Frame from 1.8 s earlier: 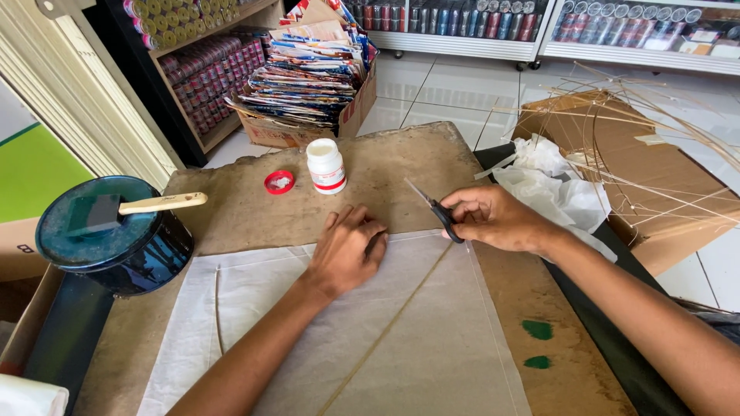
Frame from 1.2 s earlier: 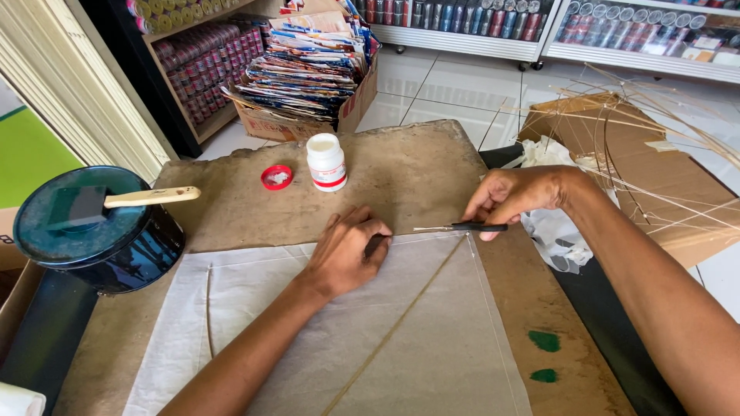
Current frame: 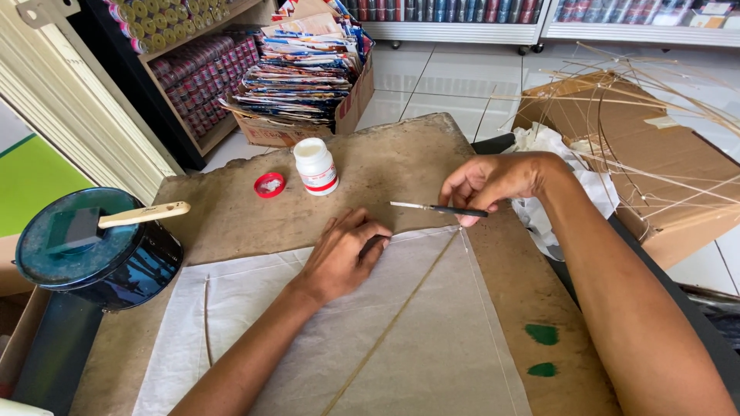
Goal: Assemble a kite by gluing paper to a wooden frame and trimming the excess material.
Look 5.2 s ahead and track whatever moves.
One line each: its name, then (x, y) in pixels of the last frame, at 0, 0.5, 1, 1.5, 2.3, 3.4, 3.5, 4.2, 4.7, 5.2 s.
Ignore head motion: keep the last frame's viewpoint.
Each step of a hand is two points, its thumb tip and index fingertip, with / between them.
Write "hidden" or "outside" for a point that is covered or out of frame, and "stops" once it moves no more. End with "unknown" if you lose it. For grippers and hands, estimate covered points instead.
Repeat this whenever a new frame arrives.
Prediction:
black-handled scissors: (444, 209) (447, 216) (439, 225) (440, 222) (439, 222) (453, 219) (453, 219) (447, 222) stops
white paper kite with wooden frame: (339, 335) (335, 339) (327, 347) stops

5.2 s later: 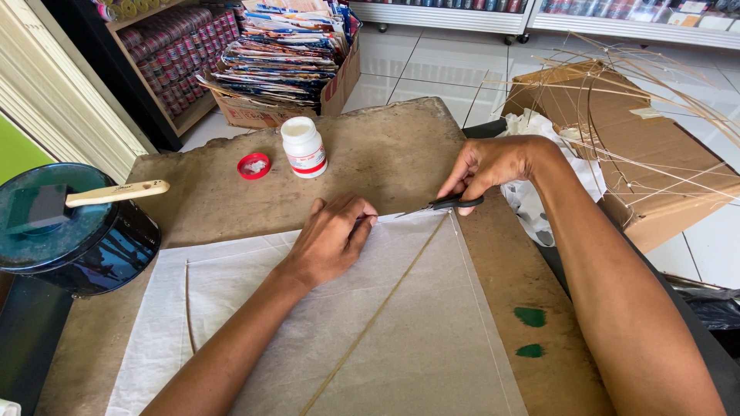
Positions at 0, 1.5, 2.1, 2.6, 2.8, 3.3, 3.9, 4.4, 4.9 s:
black-handled scissors: (441, 205) (432, 206) (430, 207) (429, 207) (427, 207) (426, 208) stops
right hand: (463, 216)/(436, 198) (454, 219)/(429, 199) (453, 218)/(427, 200) (452, 218)/(427, 199) (450, 219)/(426, 200) (448, 220)/(423, 201) (445, 220)/(422, 199) stops

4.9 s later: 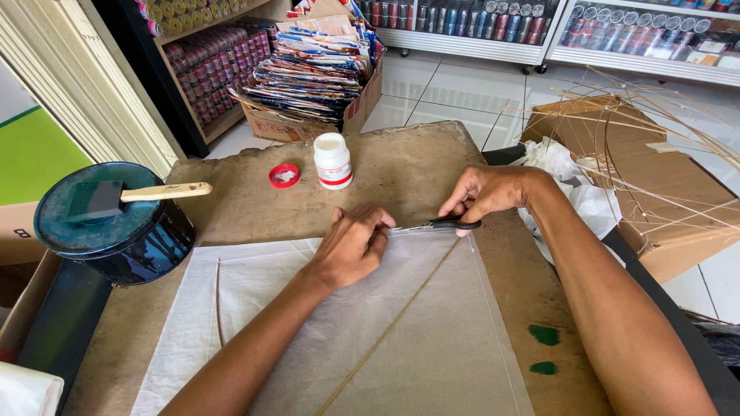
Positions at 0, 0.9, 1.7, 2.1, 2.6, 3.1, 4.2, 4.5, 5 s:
black-handled scissors: (439, 224) (436, 224) (431, 226) (430, 226) stops
left hand: (385, 233)/(391, 228) (380, 235)/(390, 225) (380, 236)/(391, 222) (378, 236)/(389, 222) (373, 228)/(381, 218) (360, 229)/(360, 230) (360, 237)/(359, 237) stops
right hand: (459, 238)/(438, 217) (457, 236)/(433, 217) (454, 238)/(428, 217) (451, 239)/(427, 219) (452, 238)/(426, 219) (451, 238)/(428, 218) (449, 237)/(426, 218) stops

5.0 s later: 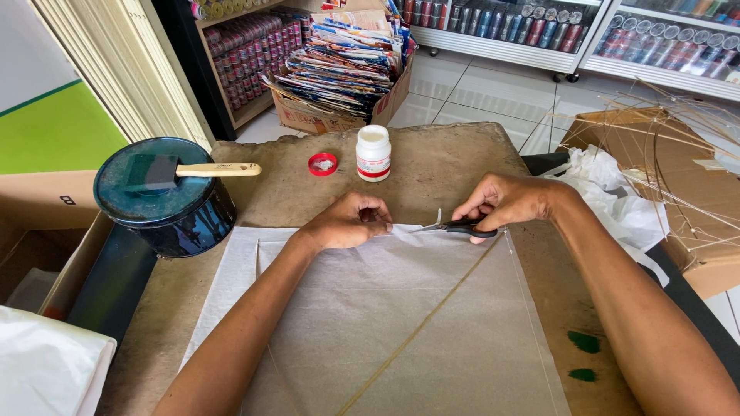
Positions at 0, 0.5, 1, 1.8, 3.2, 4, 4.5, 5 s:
black-handled scissors: (454, 226) (453, 228) (449, 228) (447, 226) (438, 225) (445, 214) (442, 213) (448, 215)
white paper kite with wooden frame: (372, 332) (373, 332) (373, 331) (374, 331) (378, 334) (385, 331) (385, 330) (396, 323)
left hand: (390, 231)/(388, 230) (392, 231)/(389, 230) (392, 232)/(390, 230) (393, 235)/(391, 226) (393, 230)/(394, 226) (400, 219)/(400, 214) (400, 216)/(399, 210) (386, 218)/(391, 210)
right hand: (475, 241)/(451, 220) (475, 242)/(451, 220) (472, 245)/(448, 223) (469, 241)/(448, 221) (461, 243)/(439, 218) (463, 232)/(444, 203) (460, 232)/(440, 203) (466, 237)/(447, 203)

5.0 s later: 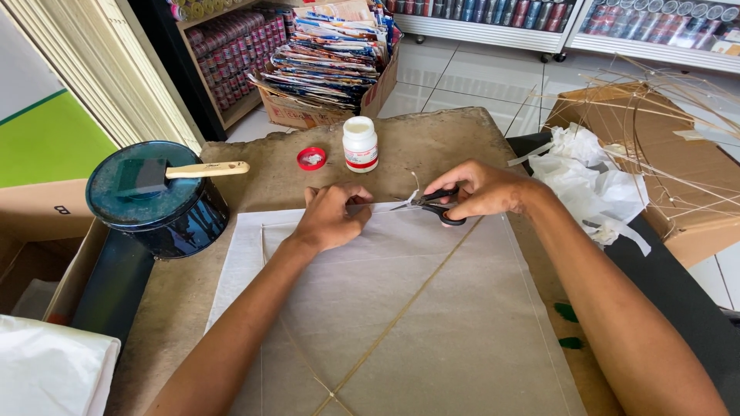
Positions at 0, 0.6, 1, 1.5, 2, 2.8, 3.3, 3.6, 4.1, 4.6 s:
black-handled scissors: (428, 203) (443, 197) (455, 194) (456, 208) (446, 206) (440, 209) (436, 208) stops
right hand: (446, 224)/(427, 192) (459, 218)/(444, 193) (469, 212)/(457, 188) (474, 223)/(460, 205) (466, 222)/(451, 202) (457, 224)/(442, 205) (453, 224)/(439, 205) (452, 225)/(439, 205) (450, 225)/(435, 206) (448, 225)/(432, 206)

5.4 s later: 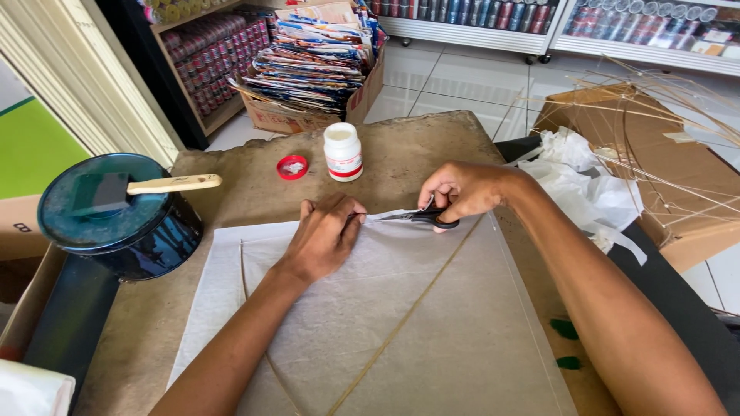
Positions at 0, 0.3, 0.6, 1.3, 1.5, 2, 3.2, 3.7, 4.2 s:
black-handled scissors: (420, 216) (417, 215) (416, 214) (412, 217) (412, 218) (411, 217) (410, 218) (403, 216) (403, 216)
left hand: (361, 220)/(363, 217) (358, 220)/(360, 216) (357, 220)/(358, 216) (357, 220)/(359, 217) (358, 219)/(359, 216) (358, 219)/(360, 217) (349, 228)/(360, 215) (346, 224)/(358, 213) (345, 224)/(351, 220)
right hand: (437, 233)/(422, 212) (436, 231)/(420, 213) (432, 229)/(419, 212) (428, 232)/(415, 214) (429, 230)/(415, 213) (428, 227)/(416, 212) (427, 227)/(412, 211) (418, 231)/(403, 211) (418, 227)/(402, 210)

